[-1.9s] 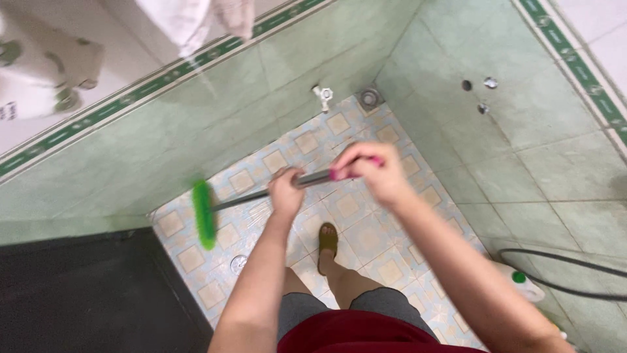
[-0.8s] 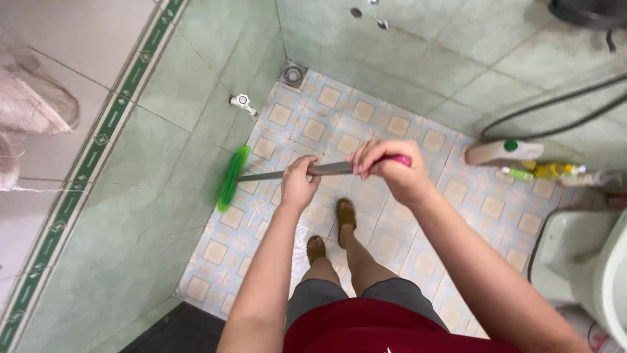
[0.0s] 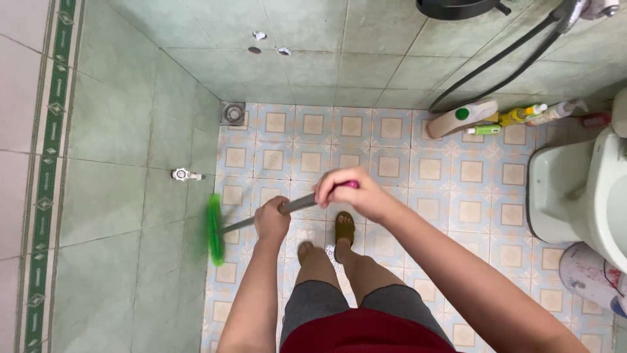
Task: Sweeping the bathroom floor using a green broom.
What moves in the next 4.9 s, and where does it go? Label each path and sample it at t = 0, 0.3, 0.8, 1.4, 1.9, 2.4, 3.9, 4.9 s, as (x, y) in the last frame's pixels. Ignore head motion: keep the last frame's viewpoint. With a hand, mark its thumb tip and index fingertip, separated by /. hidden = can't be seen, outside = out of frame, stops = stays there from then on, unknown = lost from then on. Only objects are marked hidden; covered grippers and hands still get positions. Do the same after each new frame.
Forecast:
green broom with metal handle: (253, 221) (250, 149) (283, 142) (264, 124) (234, 118) (194, 97) (230, 325) (277, 255)
round metal drain cover: (331, 253) (331, 253) (331, 253) (331, 253) (331, 253) (331, 253) (331, 253) (220, 247)
left hand: (285, 204)/(288, 198) (283, 151)/(290, 145) (331, 150)/(341, 142) (315, 131)/(322, 129) (283, 127)/(286, 121) (246, 99)/(246, 94) (248, 238)/(239, 237) (319, 191)/(314, 179)
right hand: (333, 198)/(323, 201) (319, 155)/(310, 157) (383, 134)/(373, 130) (349, 110)/(338, 106) (298, 119)/(290, 120) (237, 96)/(226, 93) outside (366, 256)/(330, 268)

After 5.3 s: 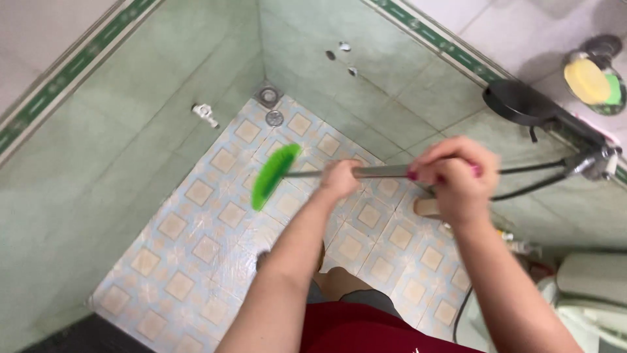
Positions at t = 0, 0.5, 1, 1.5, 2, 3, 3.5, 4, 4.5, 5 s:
green broom with metal handle: (321, 174) (310, 147) (326, 169) outside (394, 325) outside outside outside outside outside
left hand: (355, 180)/(361, 170) (347, 164)/(355, 162) (344, 200)/(348, 203) outside (369, 329)/(372, 336) outside outside outside outside outside
right hand: (441, 166)/(429, 160) (436, 136)/(422, 132) (409, 257)/(401, 243) outside outside outside outside outside outside outside

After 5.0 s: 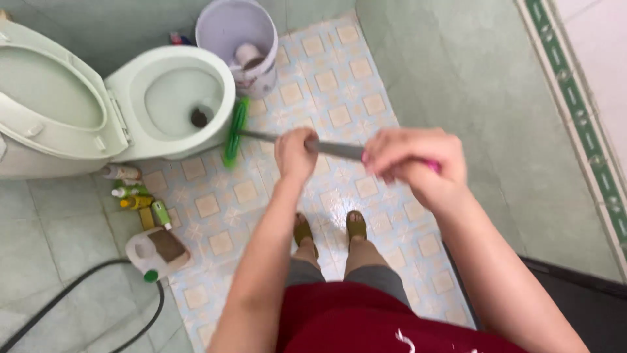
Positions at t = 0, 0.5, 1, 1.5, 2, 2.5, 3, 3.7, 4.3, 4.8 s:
green broom with metal handle: (276, 139) (256, 144) (215, 179) (222, 169) (224, 172) (263, 163) (253, 165) (242, 165) (178, 194) (127, 226)
left hand: (311, 143)/(316, 141) (295, 140)/(298, 139) (248, 162)/(252, 153) (256, 151)/(258, 136) (257, 148)/(256, 141) (302, 142)/(298, 133) (286, 153)/(289, 147) (282, 147)/(286, 139) (227, 156)/(228, 154) (176, 174)/(175, 164)
right hand: (391, 171)/(376, 169) (362, 167)/(345, 165) (309, 177)/(298, 183) (310, 174)/(306, 188) (321, 187)/(312, 196) (395, 170)/(385, 184) (367, 172)/(366, 188) (359, 153)/(351, 168) (262, 171)/(250, 185) (138, 202)/(121, 217)

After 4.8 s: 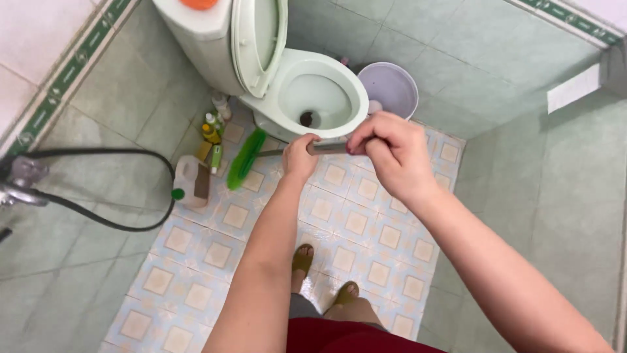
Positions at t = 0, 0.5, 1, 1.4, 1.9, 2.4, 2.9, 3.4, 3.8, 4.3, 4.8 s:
green broom with metal handle: (282, 152) (273, 151) (246, 137) (241, 133) (238, 113) (239, 131) (244, 88) (251, 137) (229, 97) (240, 142) (221, 120)
light green tube with white cap: (216, 158) (216, 158) (216, 158) (173, 152) (176, 203) (196, 258) stops
yellow bottle: (211, 134) (211, 134) (211, 134) (211, 134) (211, 134) (152, 120) (166, 145) (167, 173) (224, 264) stops
tall green bottle with white cap: (214, 124) (214, 124) (214, 124) (214, 124) (214, 124) (186, 113) (149, 179) stops
white bottle with orange label: (221, 106) (221, 106) (221, 106) (221, 106) (221, 106) (221, 106) (221, 106) (221, 106) (221, 106) (139, 126) (150, 150)
small white bottle with green label: hidden hidden hidden hidden hidden hidden (176, 113) (176, 113) (176, 113) (135, 140) (136, 145)
yellow sponge: (204, 151) (204, 151) (204, 151) (204, 151) (204, 151) (204, 151) (204, 151) (203, 218) (259, 265) stops
left hand: (313, 146)/(318, 139) (310, 145)/(314, 142) (283, 146)/(288, 139) (288, 130)/(291, 126) (279, 120)/(283, 117) (279, 122)/(279, 118) (283, 93)/(284, 88) (296, 124)/(290, 114) (271, 107)/(273, 104) (288, 123)/(289, 117) (274, 126)/(276, 121)
right hand: (368, 150)/(354, 150) (375, 146)/(358, 149) (325, 174)/(311, 179) (337, 118)/(321, 119) (322, 135)/(309, 141) (350, 95)/(337, 99) (328, 93)/(318, 99) (369, 74)/(358, 83) (300, 129)/(291, 135) (368, 85)/(357, 98) (292, 124)/(279, 134)

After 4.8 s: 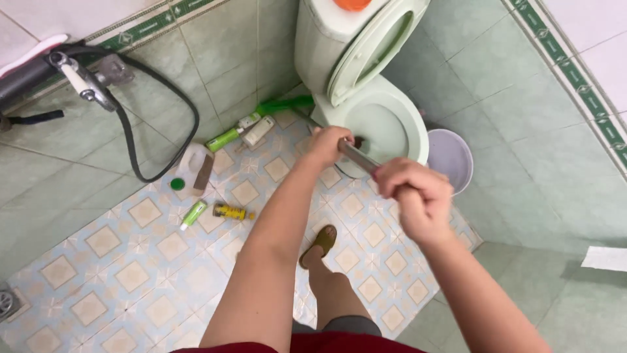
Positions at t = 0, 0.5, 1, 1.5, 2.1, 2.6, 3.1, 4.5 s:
green broom with metal handle: (313, 125) (308, 149) (273, 181) (308, 150) (338, 98) (325, 105) (302, 113) (253, 208)
white jug with green cap: (193, 171) (193, 171) (193, 171) (193, 171) (193, 171) (193, 171) (193, 171) (170, 205)
tall green bottle with white cap: (223, 139) (223, 139) (187, 191) (219, 182) stops
white bottle with orange label: (258, 131) (219, 205) (228, 224) stops
small white bottle with green label: (249, 121) (215, 147) (222, 209) (261, 194) stops
left hand: (345, 147)/(350, 144) (361, 156)/(366, 148) (325, 179)/(331, 177) (346, 164)/(348, 159) (361, 121)/(363, 117) (347, 121)/(350, 115) (336, 126)/(341, 120) (269, 198)/(273, 194)
right hand: (403, 183)/(387, 187) (549, 183)/(524, 197) (413, 211)/(390, 223) (419, 202)/(407, 205) (402, 155)/(401, 159) (441, 119)/(436, 126) (434, 100)/(426, 107) (393, 241)/(391, 245)

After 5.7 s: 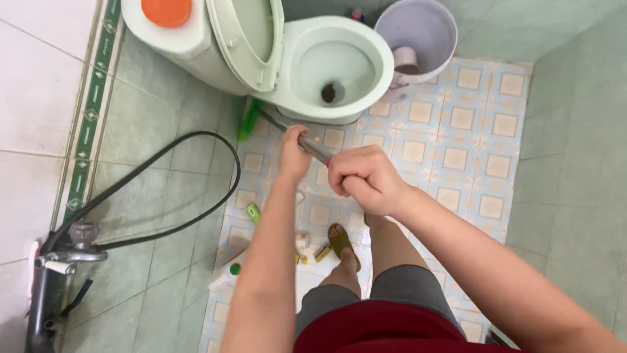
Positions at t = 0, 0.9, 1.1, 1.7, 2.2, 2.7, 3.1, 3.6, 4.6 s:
green broom with metal handle: (282, 127) (286, 141) (338, 152) (299, 151) (478, 224) (478, 229) (472, 232) (482, 214) (430, 200)
left hand: (316, 140)/(306, 127) (313, 150)/(317, 144) (371, 161)/(370, 160) (322, 178)/(314, 150) (526, 241)/(524, 237) (504, 246)/(497, 244) (484, 228)/(461, 211) (485, 197)/(506, 214) (432, 205)/(440, 222)
right hand: (351, 180)/(348, 188) (361, 177)/(354, 186) (481, 159)/(462, 167) (376, 203)/(370, 211) outside/(623, 277) (589, 271)/(581, 280) (603, 312)/(572, 290) (608, 325)/(592, 293) (531, 319)/(507, 292)

